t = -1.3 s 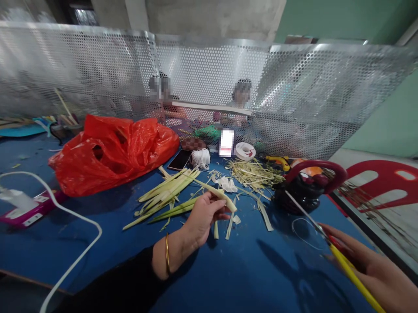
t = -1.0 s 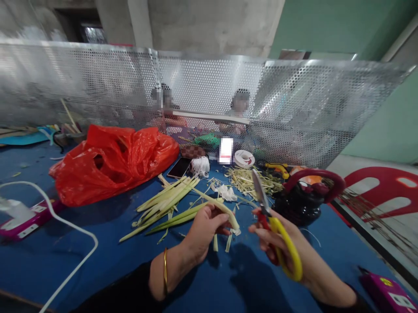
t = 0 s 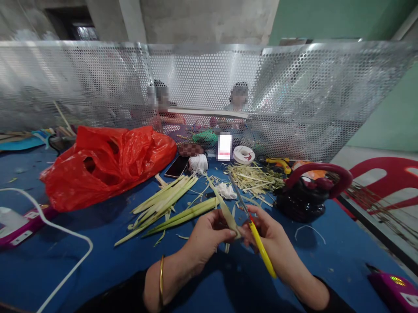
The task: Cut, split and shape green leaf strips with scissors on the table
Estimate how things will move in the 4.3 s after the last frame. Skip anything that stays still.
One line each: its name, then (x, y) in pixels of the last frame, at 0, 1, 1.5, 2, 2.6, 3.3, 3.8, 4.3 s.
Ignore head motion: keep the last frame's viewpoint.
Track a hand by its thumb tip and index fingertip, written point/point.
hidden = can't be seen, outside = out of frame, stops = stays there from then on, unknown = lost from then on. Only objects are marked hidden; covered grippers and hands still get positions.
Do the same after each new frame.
scissors with yellow and red handles: (250, 223) (248, 232) (249, 235) (250, 234) (262, 219) (255, 224) (262, 223) (262, 223)
pale green leaf strip: (226, 210) (207, 196) (208, 198) (207, 197) (206, 194) (223, 208) (238, 225) (241, 231)
left hand: (238, 235)/(237, 222) (221, 206)/(214, 194) (224, 207)/(215, 197) (223, 206)/(216, 199) (214, 197)/(210, 198) (232, 216)/(229, 218) (246, 241)/(240, 235) (249, 247)/(243, 240)
right hand: (237, 230)/(241, 210) (245, 248)/(240, 220) (246, 248)/(240, 221) (247, 248)/(242, 222) (261, 228)/(262, 211) (259, 232)/(263, 231) (237, 244)/(246, 250) (261, 222)/(264, 234)

